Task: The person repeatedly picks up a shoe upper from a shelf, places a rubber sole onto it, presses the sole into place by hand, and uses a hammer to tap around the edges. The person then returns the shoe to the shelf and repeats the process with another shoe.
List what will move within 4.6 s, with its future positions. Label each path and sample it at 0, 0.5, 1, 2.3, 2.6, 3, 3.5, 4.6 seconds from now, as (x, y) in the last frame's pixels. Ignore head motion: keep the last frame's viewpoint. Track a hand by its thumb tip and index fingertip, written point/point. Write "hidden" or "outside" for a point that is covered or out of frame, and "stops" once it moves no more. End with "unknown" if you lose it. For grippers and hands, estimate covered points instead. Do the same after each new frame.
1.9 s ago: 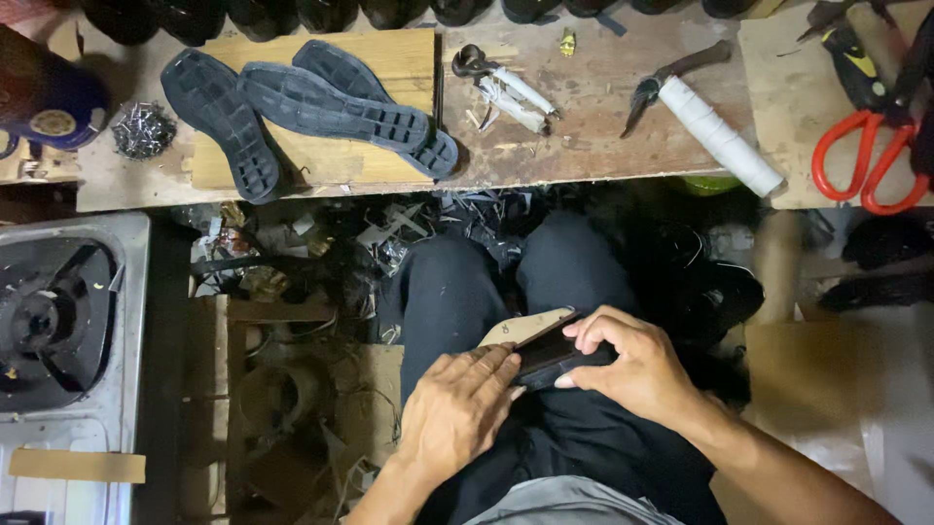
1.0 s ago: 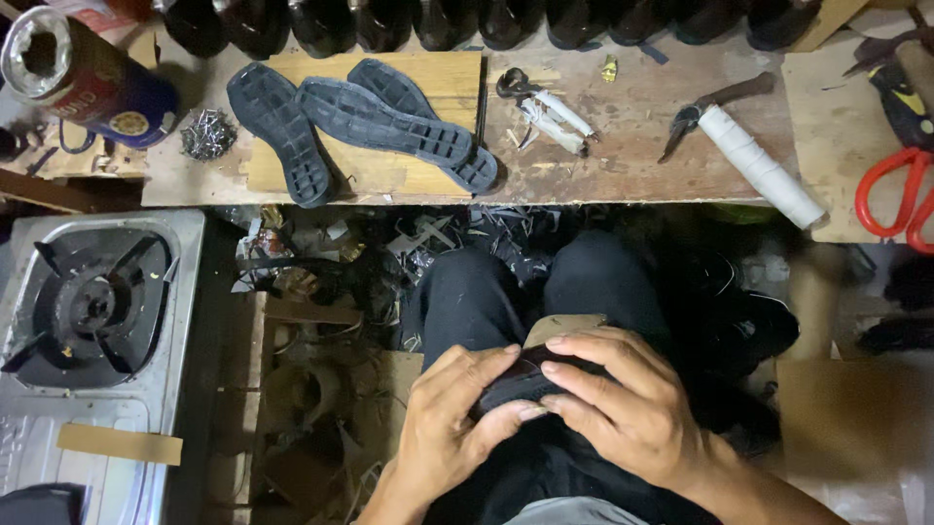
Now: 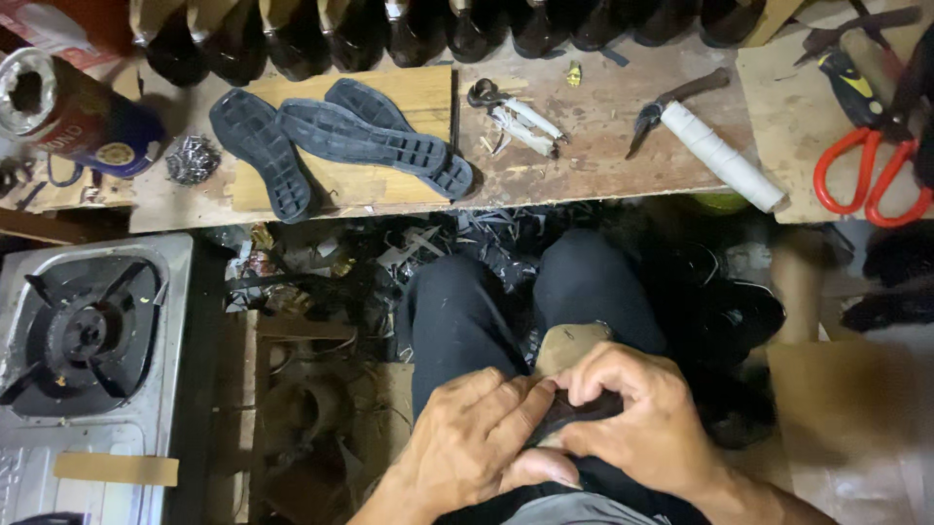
glossy brown shoe on wooden last with black sole: (569, 394) (570, 397) (553, 408) (548, 416) (555, 411) (551, 404) (601, 473) (552, 383)
hammer with white wrapped handle: (706, 141) (706, 141) (701, 135) (648, 433) (649, 396) (649, 367) (736, 472) outside
left hand: (571, 485)/(547, 385) (554, 448)/(533, 388) (469, 313)/(522, 279) (554, 311)/(549, 315) (597, 389)/(544, 326) (593, 371)/(556, 305) (615, 497)/(612, 428) (524, 371)/(578, 379)
right hand: (554, 441)/(586, 397) (555, 430)/(566, 392) (665, 131)/(682, 90) (607, 392)/(602, 379) (599, 352)/(595, 348) (598, 320)/(591, 319) (679, 471)/(658, 431) (633, 505)/(648, 444)

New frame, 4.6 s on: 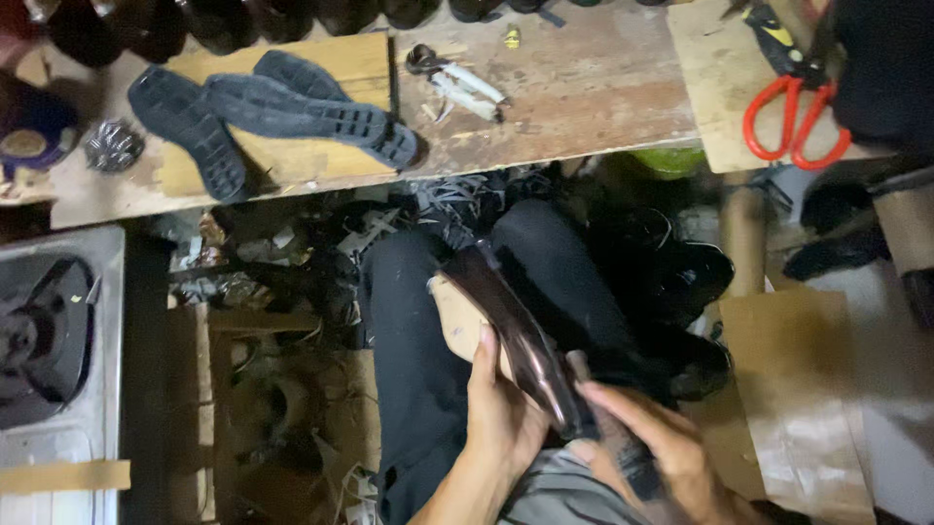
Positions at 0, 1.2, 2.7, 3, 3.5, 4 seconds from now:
glossy brown shoe on wooden last with black sole: (506, 338) (507, 344) (508, 338) (512, 335) (488, 324) (515, 433)
hammer with white wrapped handle: (636, 470) (606, 365) (622, 340) (635, 327) (637, 340) (687, 412)
left hand: (479, 329)/(531, 333) (501, 352)/(529, 359) (502, 293)/(508, 282) (516, 299)/(514, 291) (500, 339)/(485, 294) (527, 464)/(504, 410)
right hand: (585, 443)/(597, 385) (564, 330)/(586, 372) (586, 317)/(572, 324) (583, 314)/(573, 322) (606, 340)/(572, 321) (630, 444)/(594, 411)

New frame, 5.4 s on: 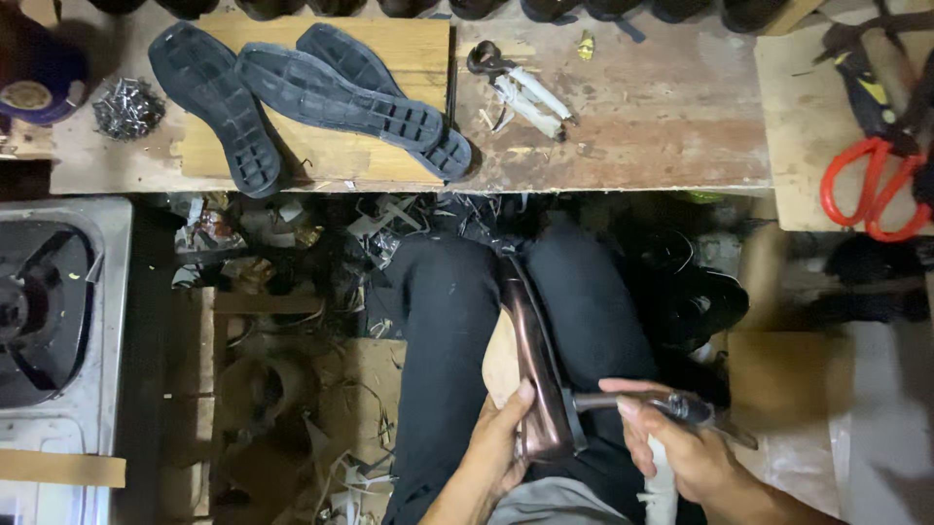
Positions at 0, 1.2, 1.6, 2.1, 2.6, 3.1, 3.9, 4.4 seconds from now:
glossy brown shoe on wooden last with black sole: (530, 365) (522, 354) (527, 363) (535, 361) (527, 358) (525, 297) (546, 294) (548, 296)
hammer with white wrapped handle: (665, 445) (668, 464) (644, 432) (606, 366) (627, 403) (677, 361) (765, 472) (793, 438)
left hand: (526, 387)/(534, 371) (519, 379)/(531, 361) (523, 394)/(531, 368) (518, 386)/(535, 371) (481, 365)/(472, 317) (455, 292)/(458, 275) (511, 311)/(521, 254) (506, 304)/(522, 252)
right hand: (623, 409)/(603, 391) (607, 445)/(599, 433) (591, 395)/(587, 396) (565, 326)/(568, 364) (608, 416)/(618, 368) (656, 392)/(656, 349) (809, 472)/(828, 408) (735, 461)/(770, 401)

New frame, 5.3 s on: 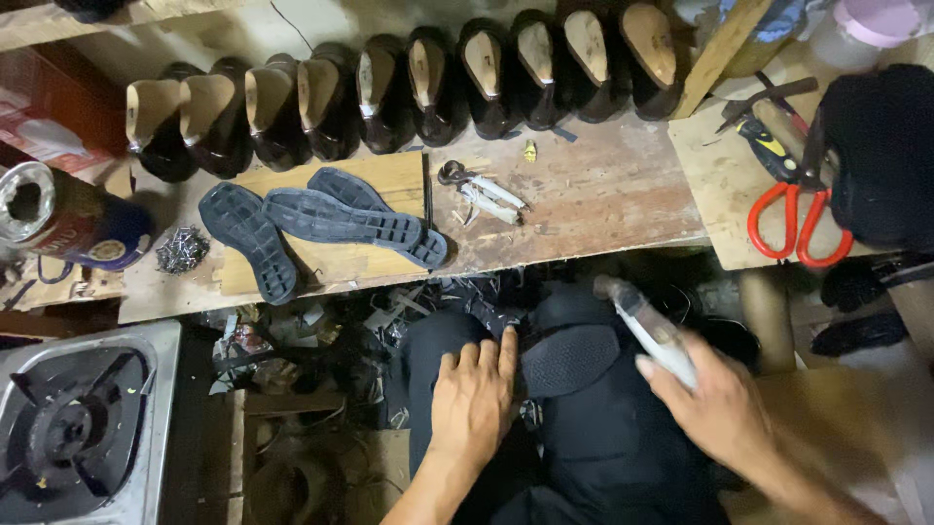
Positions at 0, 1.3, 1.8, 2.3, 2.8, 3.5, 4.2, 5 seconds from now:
glossy brown shoe on wooden last with black sole: (537, 365) hidden (446, 321) outside outside outside stops
hammer with white wrapped handle: (664, 347) (583, 188) stops
glossy brown shoe upper on wooden last: hidden outside outside outside outside outside outside (445, 342)
left hand: (502, 385)/(506, 325) (436, 367)/(406, 323) (353, 342)/(322, 294) outside outside outside outside (384, 388)/(362, 356)
right hand: (643, 365)/(665, 330) (604, 130)/(603, 133) (603, 131)/(603, 136) (601, 124)/(603, 129) (607, 142)/(613, 148) (610, 151)/(617, 155) (612, 155)/(618, 155) (586, 137)/(587, 130)

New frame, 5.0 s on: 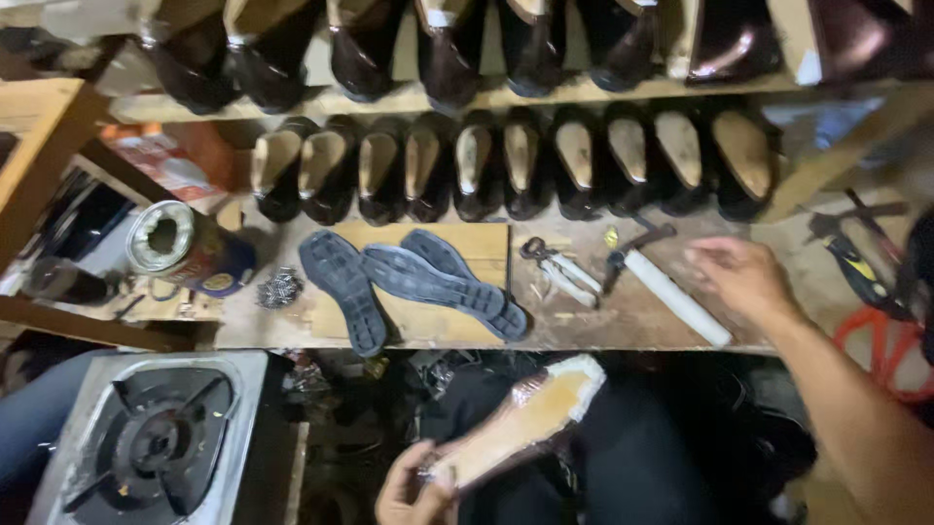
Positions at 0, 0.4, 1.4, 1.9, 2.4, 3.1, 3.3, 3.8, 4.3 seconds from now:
glossy brown shoe upper on wooden last: (514, 420) (602, 486) (575, 475) (598, 496) outside outside outside outside outside
black rubber sole: (432, 284) (432, 284) (634, 261) outside outside outside outside outside outside
left hand: (452, 461)/(433, 423) outside/(547, 478) (595, 467)/(566, 412) (541, 458)/(572, 431) (554, 472)/(586, 449) (589, 515)/(577, 458) (575, 522)/(567, 468) outside/(537, 507) outside/(536, 517)
right hand: (678, 245)/(677, 235) (546, 299)/(545, 289) (652, 276)/(642, 238) outside/(654, 508) outside outside outside outside outside

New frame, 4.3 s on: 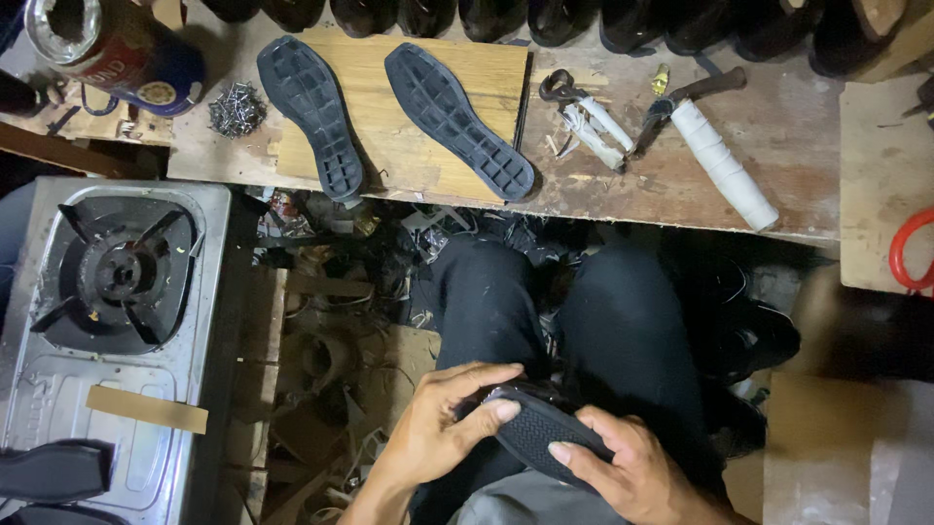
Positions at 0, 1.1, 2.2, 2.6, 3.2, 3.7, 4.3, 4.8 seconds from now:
glossy brown shoe upper on wooden last: (555, 416) (542, 419) (583, 356) (578, 343) (580, 365) (585, 364) (580, 376) (592, 399)
black rubber sole: (555, 440) (537, 439) (593, 390) (589, 383) (579, 398) (582, 399) (584, 401) (598, 430)
left hand: (506, 405)/(512, 380) (499, 409)/(506, 387) (543, 418)/(533, 385) (560, 427)/(546, 376) (582, 370)/(577, 335) (595, 345)/(578, 329) (596, 355)/(592, 305) (595, 394)/(579, 368)
right hand: (560, 452)/(563, 443) (567, 460)/(574, 449) (647, 376)/(649, 344) (631, 360)/(633, 322) (606, 370)/(612, 335) (606, 357)/(616, 334) (608, 353)/(611, 328) (602, 399)/(615, 378)

